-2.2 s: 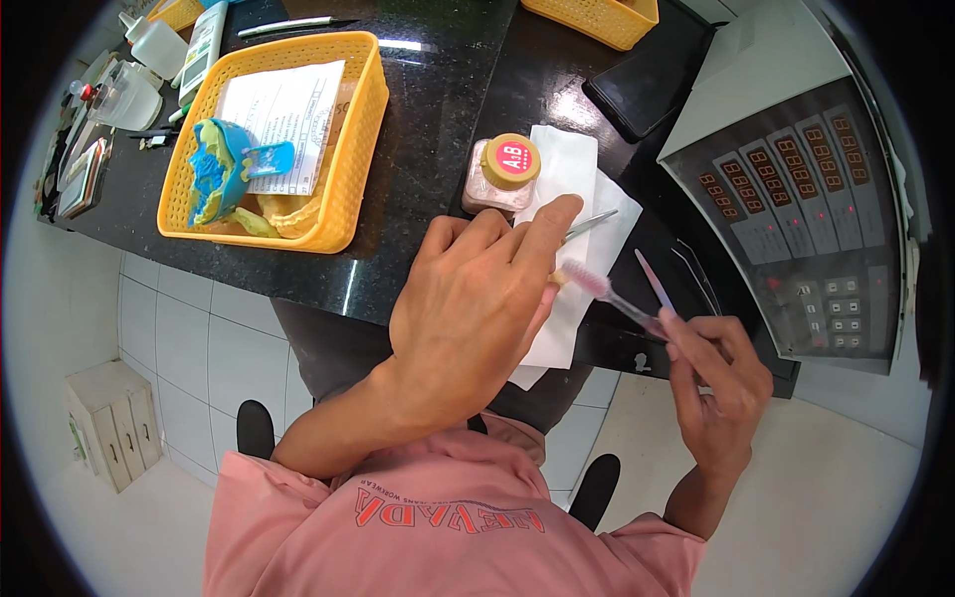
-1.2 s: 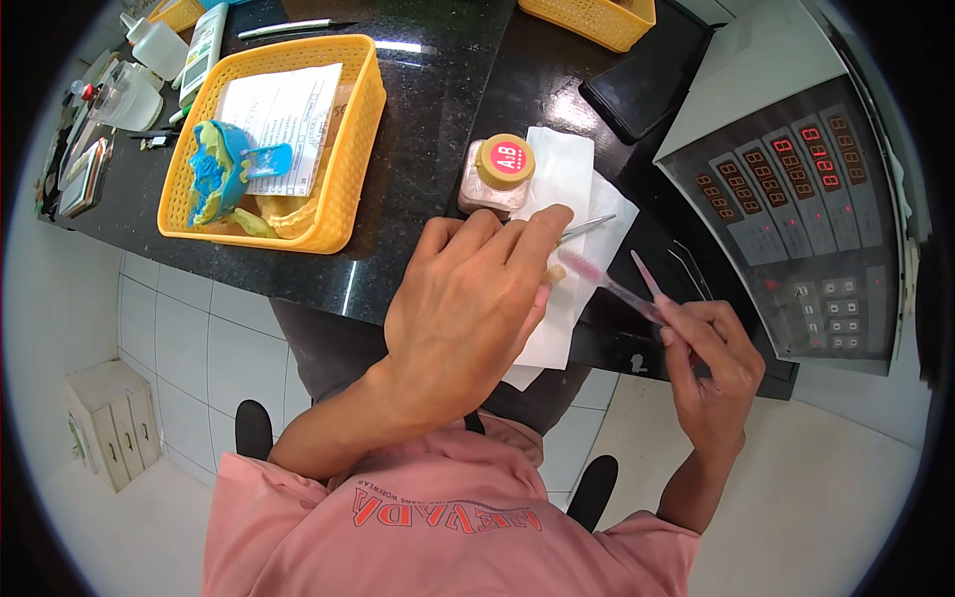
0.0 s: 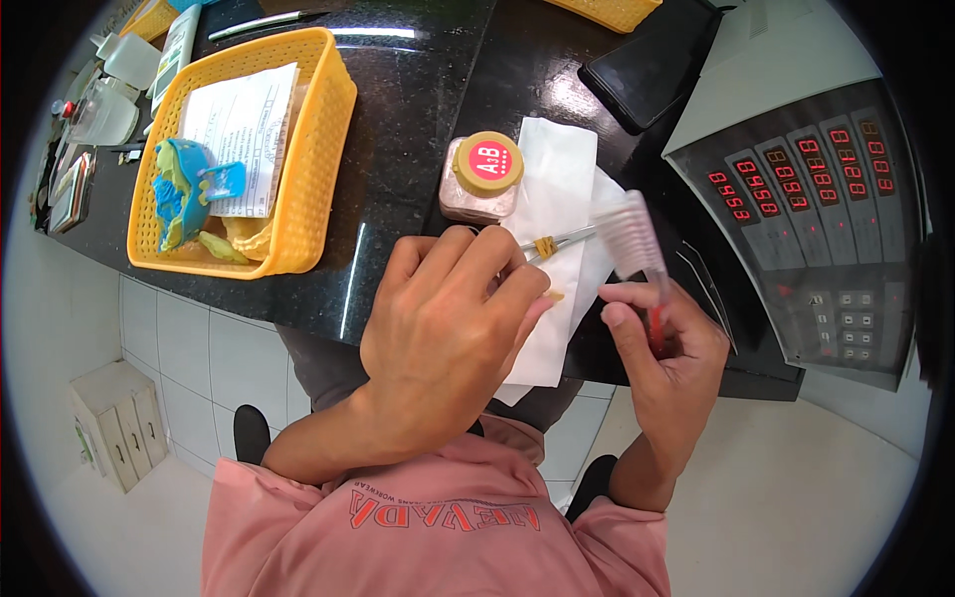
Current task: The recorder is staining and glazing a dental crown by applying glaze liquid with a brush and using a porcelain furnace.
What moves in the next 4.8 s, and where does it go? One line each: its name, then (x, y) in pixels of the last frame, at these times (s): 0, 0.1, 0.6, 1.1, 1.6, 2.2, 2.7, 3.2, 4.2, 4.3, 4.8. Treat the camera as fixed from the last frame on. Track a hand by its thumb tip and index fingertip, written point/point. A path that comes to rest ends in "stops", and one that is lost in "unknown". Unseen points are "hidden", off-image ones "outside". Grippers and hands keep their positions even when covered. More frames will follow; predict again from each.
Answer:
pink and red toothbrush: (652, 276) (644, 269) (675, 277) (689, 275) (677, 280) (680, 290) (689, 292) (653, 266) (665, 219) (660, 213) (707, 325)
small ivory dental crown: (554, 296) (567, 299) (580, 309) (584, 306) (581, 304) (578, 309) (582, 303) (580, 307) (581, 333) (581, 339) (570, 330)
left hand: (537, 299)/(534, 283) (539, 303)/(541, 283) (551, 313)/(552, 290) (555, 311)/(559, 287) (551, 318)/(558, 288) (556, 303)/(562, 282) (557, 304)/(568, 274) (561, 331)/(570, 307) (565, 351)/(561, 324) (563, 357)/(553, 332) (556, 342)/(550, 308)
right hand: (615, 297)/(620, 290) (600, 299)/(605, 285) (567, 317)/(581, 289) (571, 310)/(584, 288) (577, 304)/(585, 285) (568, 307)/(586, 299) (564, 306)/(598, 321) (578, 294)/(576, 288) (588, 302)/(576, 306) (593, 300)/(576, 315) (567, 336)/(577, 306)

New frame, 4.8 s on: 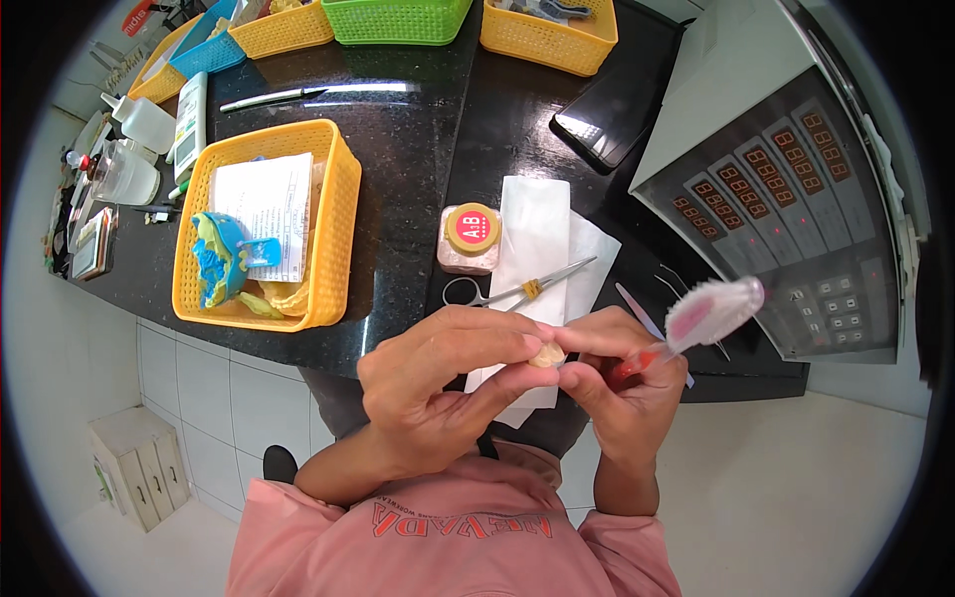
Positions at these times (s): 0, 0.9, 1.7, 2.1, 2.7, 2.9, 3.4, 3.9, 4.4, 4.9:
pink and red toothbrush: (677, 337) (689, 316) (693, 326) (701, 311) (661, 308) (677, 314) (674, 319) (686, 332) stops
small ivory dental crown: (548, 355) (568, 342) (567, 346) (569, 347) (573, 345) (576, 344) (571, 346) stops
left hand: (543, 367)/(531, 339) (560, 353)/(552, 320) (555, 358)/(545, 324) (556, 359)/(547, 328) (559, 361)/(545, 338) (548, 354)/(536, 339) (553, 358)/(551, 329) stops
right hand: (554, 361)/(561, 335) (576, 343)/(580, 319) (571, 349)/(582, 321) (575, 351)/(587, 331) (570, 345)/(577, 325) (572, 349)/(581, 332) (564, 356)/(575, 321) (565, 366)/(582, 334) (567, 360)/(582, 333) (563, 364)/(580, 323)

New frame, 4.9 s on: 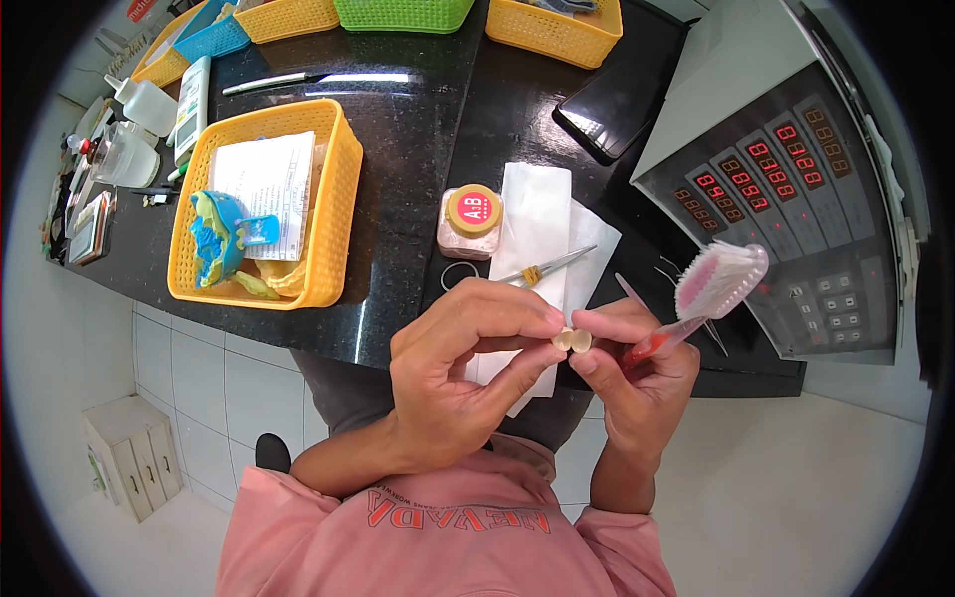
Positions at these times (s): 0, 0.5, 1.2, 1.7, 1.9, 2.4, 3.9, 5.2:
pink and red toothbrush: (691, 318) (690, 317) (695, 323) (679, 301) (689, 296) (607, 260) (488, 352) (488, 352)
small ivory dental crown: (571, 340) (575, 344) (580, 343) (577, 330) (572, 328) (568, 323) hidden (541, 318)
blue dental impression tray: (224, 236) (224, 236) (224, 236) (224, 236) (224, 236) (224, 236) (224, 236) (196, 231)
folded printed paper slip: (267, 190) (267, 190) (267, 190) (267, 190) (267, 190) (267, 190) (267, 190) (218, 174)
left hand: (549, 346)/(548, 317) (551, 350)/(561, 339) (554, 349)/(551, 302) (556, 340)/(556, 313) (553, 330)/(554, 306) (549, 321)/(550, 299) (202, 288)/(178, 260) (233, 250)/(202, 86)
right hand: (562, 351)/(580, 310) (561, 348)/(574, 322) (567, 350)/(583, 325) (581, 330)/(583, 329) (606, 312)/(594, 314) (624, 290)/(631, 261) (554, 316)/(554, 297) (333, 146)/(326, 138)

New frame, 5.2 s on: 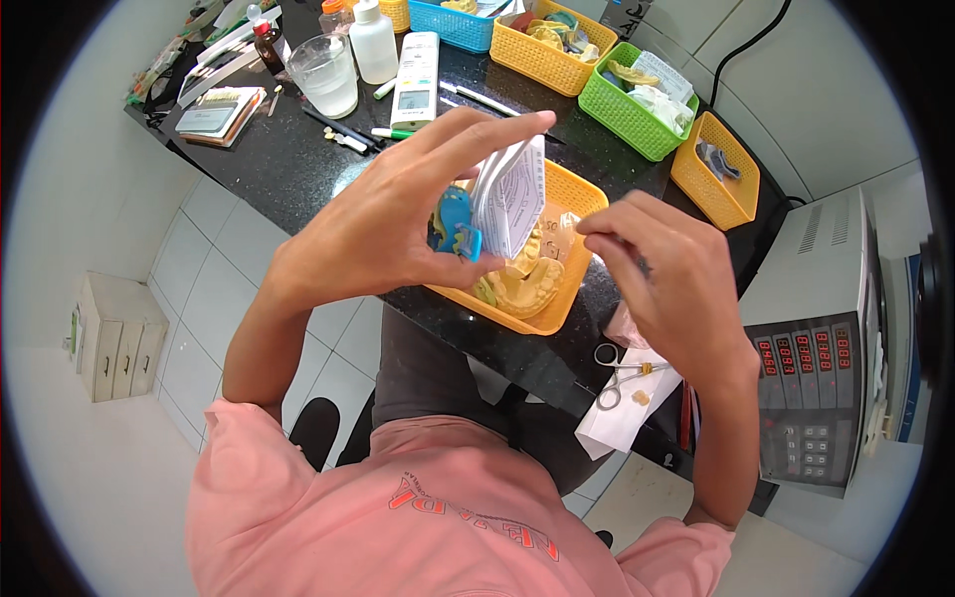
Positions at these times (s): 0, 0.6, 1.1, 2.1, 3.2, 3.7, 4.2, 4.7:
small ivory dental crown: (640, 397) (640, 397) (640, 397) (640, 397) (707, 366) (697, 368) (697, 374) (699, 378)
yellow partial dental cast: hidden hidden (598, 233) (588, 396) (671, 391) (665, 367) stops
blue dental impression tray: (454, 224) (449, 226) (468, 225) (469, 241) stops
folded printed paper slip: (512, 197) (501, 194) (512, 197) (514, 224) stops
left hand: (479, 260)/(547, 120) (494, 268)/(529, 109) (501, 273)/(539, 119) (587, 412)/(593, 352) (676, 411)/(670, 334) (666, 396)/(671, 323) stops
right hand: (605, 239)/(601, 228) (557, 225)/(539, 216) (643, 243)/(649, 221) (661, 409)/(666, 401) (699, 368)/(701, 347) (686, 374)/(686, 349) (695, 370)/(691, 351) (691, 379)/(700, 336)

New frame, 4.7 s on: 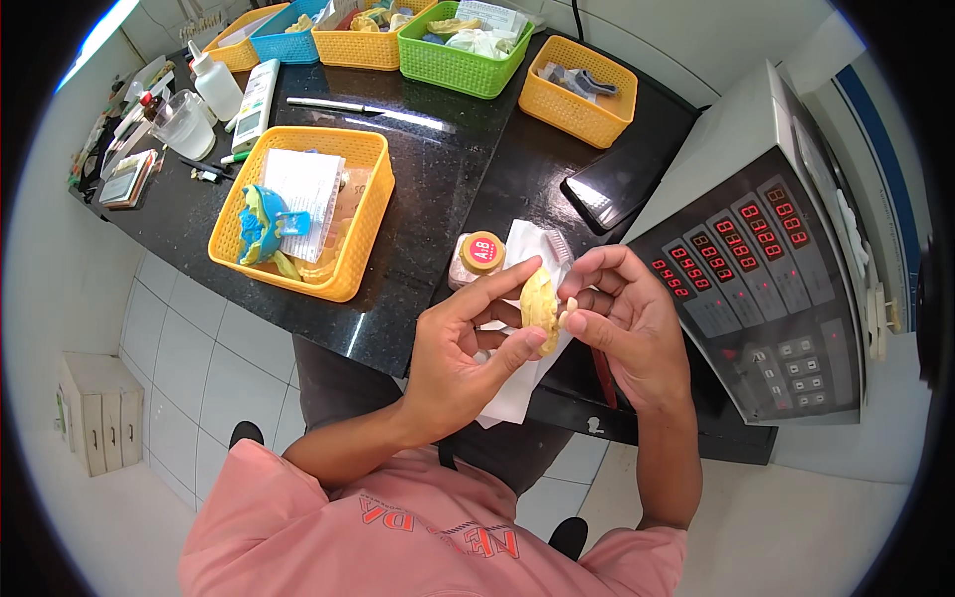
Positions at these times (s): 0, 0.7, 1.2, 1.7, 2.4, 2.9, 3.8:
small ivory dental crown: (569, 309) (554, 306) hidden hidden (534, 313) (531, 314) (549, 303)
yellow partial dental cast: (539, 310) (535, 306) (537, 308) (534, 316) (514, 314) (534, 325) (557, 301)
left hand: (542, 335)/(531, 257) (543, 332)/(526, 256) (543, 344)/(523, 265) (539, 344)/(529, 274) (534, 340)/(501, 264) (535, 349)/(526, 290) (534, 328)/(528, 294)
right hand: (568, 315)/(575, 262) (558, 318)/(570, 278) (557, 322)/(562, 294) (557, 329)/(558, 307) (526, 353)/(531, 292) (551, 348)/(544, 296) (561, 317)/(577, 265)

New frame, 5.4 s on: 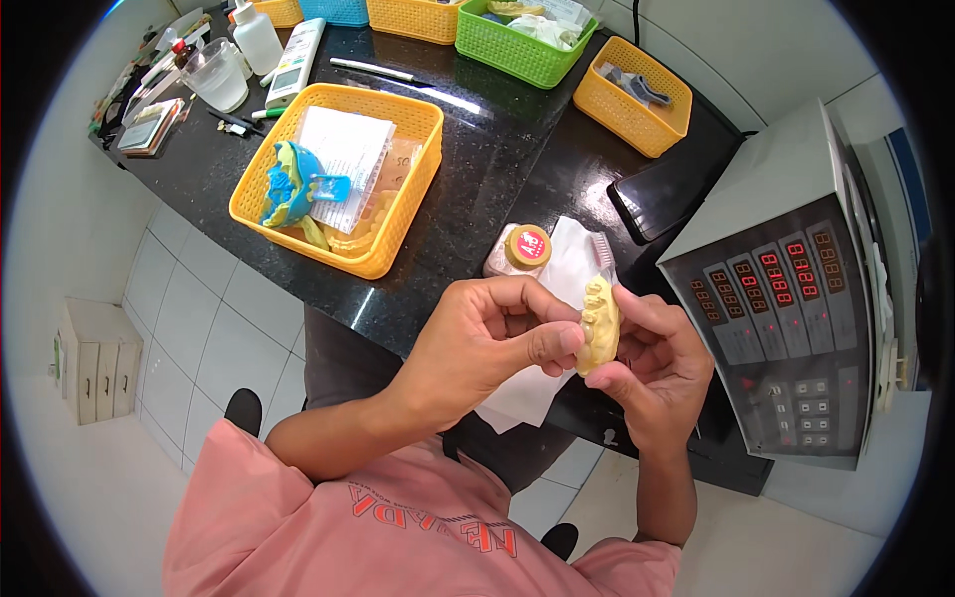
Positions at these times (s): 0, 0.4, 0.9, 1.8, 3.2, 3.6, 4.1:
left hand: (577, 327)/(575, 324) (575, 329)/(567, 326) (573, 329)/(576, 315) (562, 328)/(557, 300) (560, 344)/(577, 314) (561, 350)/(573, 321) (560, 344)/(577, 312)
right hand: (580, 376)/(615, 286) (579, 374)/(612, 285) (571, 378)/(617, 288) (571, 358)/(603, 281) unknown

